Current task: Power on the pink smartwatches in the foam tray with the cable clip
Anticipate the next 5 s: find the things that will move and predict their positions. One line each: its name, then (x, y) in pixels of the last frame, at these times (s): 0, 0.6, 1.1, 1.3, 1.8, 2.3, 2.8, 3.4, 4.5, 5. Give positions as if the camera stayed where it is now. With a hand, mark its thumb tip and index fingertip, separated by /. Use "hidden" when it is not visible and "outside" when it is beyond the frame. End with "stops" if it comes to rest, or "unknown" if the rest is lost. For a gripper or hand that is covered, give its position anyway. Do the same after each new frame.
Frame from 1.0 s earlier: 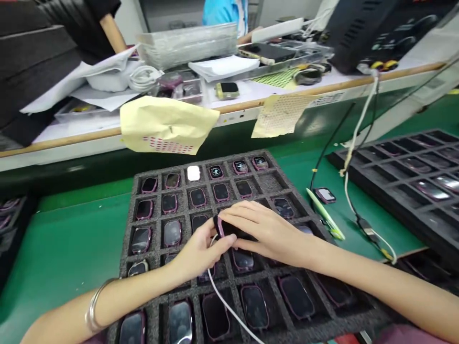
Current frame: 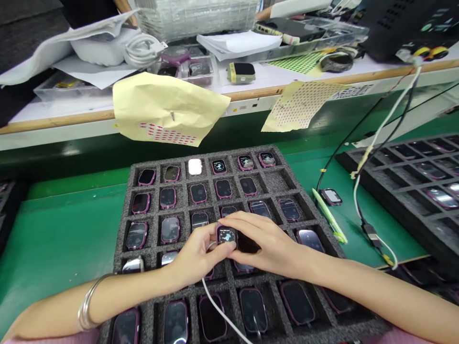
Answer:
black charging clip with white cable: hidden hidden hidden (221, 232) (213, 230) hidden hidden hidden (194, 228) hidden
pink smartwatch: (227, 238) (227, 237) (234, 235) (279, 175) (276, 177) stops
pink smartwatch: (248, 185) (248, 185) (248, 185) (248, 185) (249, 186) (211, 230) (211, 238) (212, 240) (245, 184) (245, 184)
pink smartwatch: (223, 188) (223, 188) (223, 188) (223, 188) (223, 188) (223, 188) (223, 188) (223, 188) (212, 195) (185, 236)
left hand: (239, 241)/(238, 237) (238, 243)/(239, 237) (242, 249)/(241, 235) (237, 254)/(237, 237) (226, 253)/(223, 240) (221, 239)/(220, 232) (220, 244)/(222, 236) (221, 244)/(219, 244) (204, 261)/(208, 238) (198, 243)/(201, 236)
right hand: (230, 246)/(219, 224) (229, 251)/(220, 224) (237, 247)/(227, 220) (274, 187)/(273, 171) (249, 192)/(244, 178) (214, 238)/(202, 220) (214, 247)/(204, 225) (212, 249)/(204, 228) (213, 203)/(208, 188) (191, 243)/(180, 226)

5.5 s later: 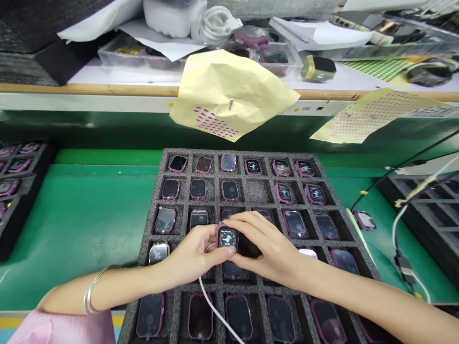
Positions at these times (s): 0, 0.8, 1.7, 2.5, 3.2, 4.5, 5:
black charging clip with white cable: hidden hidden (223, 234) (209, 230) hidden (194, 220) (191, 218)
pink smartwatch: (227, 239) (228, 241) (261, 192) (256, 191) stops
pink smartwatch: (229, 190) (229, 190) (229, 190) (222, 230) (216, 236) (231, 186) (221, 191)
pink smartwatch: (198, 188) (198, 188) (198, 188) (198, 188) (198, 188) (198, 188) (201, 201)
left hand: (237, 248)/(236, 245) (238, 252)/(237, 247) (238, 265)/(233, 247) (229, 253)/(227, 235) (225, 244)/(227, 240) (204, 236)/(203, 230) (201, 241)/(202, 227)
right hand: (232, 246)/(223, 225) (230, 251)/(224, 229) (258, 204)/(259, 188) (230, 234)/(219, 216) (222, 244)/(211, 223) (213, 192)/(210, 180) (199, 214)/(194, 193)

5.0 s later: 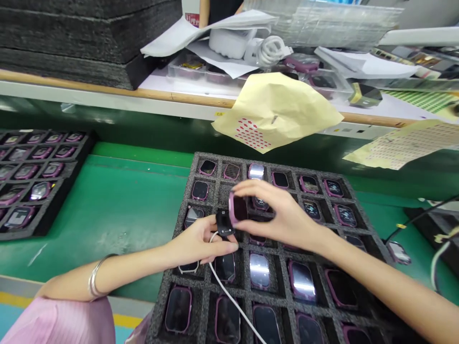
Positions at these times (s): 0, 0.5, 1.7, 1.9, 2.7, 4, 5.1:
black charging clip with white cable: (224, 223) hidden hidden hidden (209, 234) hidden hidden
pink smartwatch: (238, 207) (224, 230) (225, 233) (225, 232) (232, 196) (229, 195) (229, 195)
pink smartwatch: (200, 190) (200, 190) (200, 190) (200, 190) (200, 190) (211, 237) (208, 242)
left hand: (239, 247)/(234, 234) (237, 235)/(231, 232) (235, 239)/(231, 235) (234, 239)/(232, 235) (224, 257)/(220, 244) (218, 247)/(221, 239) (214, 246)/(218, 239)
right hand: (235, 220)/(233, 199) (225, 239)/(220, 219) (224, 243)/(222, 222) (225, 243)/(222, 223) (229, 202)/(231, 185) (214, 247)/(197, 231) (207, 253)/(199, 228)

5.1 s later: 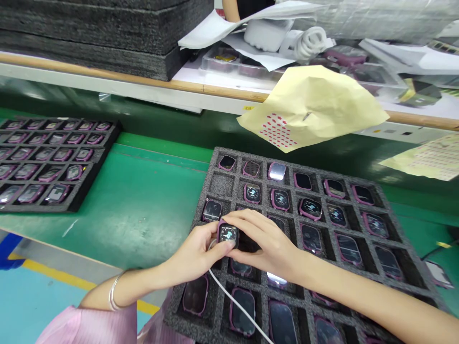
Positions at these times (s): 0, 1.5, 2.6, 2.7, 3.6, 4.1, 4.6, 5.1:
black charging clip with white cable: hidden hidden hidden hidden (221, 260) (222, 258) (236, 242) hidden
pink smartwatch: (228, 236) (223, 186) stops
pink smartwatch: (212, 209) (223, 250) (220, 260) (220, 260) (228, 225) (215, 212) stops
pink smartwatch: (242, 208) (242, 208) (242, 208) (242, 208) (242, 208) (244, 222) (260, 245) (240, 254)
left hand: (236, 240)/(239, 235) (231, 275)/(233, 250) (228, 269)/(233, 254) (228, 268)/(233, 252) (238, 291)/(233, 264) (237, 287)/(236, 271) (259, 272)/(251, 251) (248, 261)/(251, 252)
right hand: (229, 246)/(222, 221) (226, 261)/(211, 239) (220, 274)/(214, 246) (220, 274)/(214, 247) (222, 240)/(219, 216) (248, 230)/(247, 218) (259, 252)/(248, 230) (245, 260)/(233, 236)

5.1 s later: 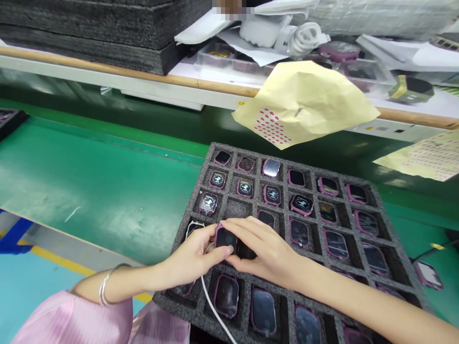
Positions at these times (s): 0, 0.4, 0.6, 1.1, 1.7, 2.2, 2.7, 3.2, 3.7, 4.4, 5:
black charging clip with white cable: hidden hidden hidden hidden hidden hidden (227, 244) (261, 237) hidden hidden hidden
pink smartwatch: (226, 240) (225, 240) (225, 239) (225, 240) (224, 244) (224, 244) (235, 212) stops
pink smartwatch: (266, 219) (266, 219) (266, 219) (266, 219) (266, 219) (266, 219) (270, 223) (275, 228) (267, 246) (264, 253) (264, 255)
left hand: (233, 247)/(238, 240) (232, 248)/(237, 239) (235, 247)/(238, 236) (234, 249)/(233, 243) (232, 249)/(234, 242) (233, 248)/(234, 244) (239, 268)/(239, 248) (277, 260)/(271, 247) (279, 261)/(276, 253) (273, 263)/(269, 260) (270, 263)/(263, 261)
right hand: (231, 246)/(221, 223) (229, 249)/(222, 225) (227, 252)/(222, 226) (227, 248)/(222, 225) (223, 256)/(220, 228) (222, 259)/(219, 228) (243, 221)/(239, 204) (273, 236)/(272, 218) (269, 256)/(260, 233) (262, 264)/(260, 238) (261, 265)/(259, 240)

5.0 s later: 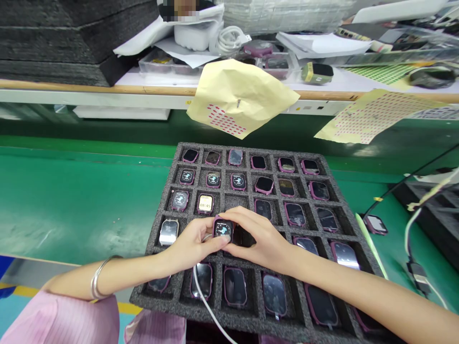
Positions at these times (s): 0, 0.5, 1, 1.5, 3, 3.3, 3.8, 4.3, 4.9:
black charging clip with white cable: hidden hidden (235, 229) (255, 226) hidden hidden hidden (257, 232) (278, 233)
pink smartwatch: (223, 230) (223, 230) (240, 205) stops
pink smartwatch: (264, 209) (264, 209) (264, 209) (271, 209) (255, 233) (255, 234) (255, 234) (269, 213) (273, 214)
pink smartwatch: (296, 215) (296, 215) (296, 215) (296, 215) (296, 215) (296, 215) (296, 215) (300, 217) (307, 219)
left hand: (231, 236)/(228, 237) (233, 237)/(230, 238) (247, 250)/(247, 232) (275, 253)/(266, 238) (270, 243)/(263, 241) (271, 247)/(263, 241) (274, 247)/(261, 244) (276, 253)/(270, 238) (298, 259)/(290, 245)
right hand: (225, 241)/(219, 219) (227, 240)/(218, 220) (250, 212)/(245, 195) (274, 219)/(273, 205) (258, 243)/(251, 220) (256, 244)/(249, 221) (257, 244)/(248, 222) (270, 222)/(267, 199) (303, 234)/(303, 217)

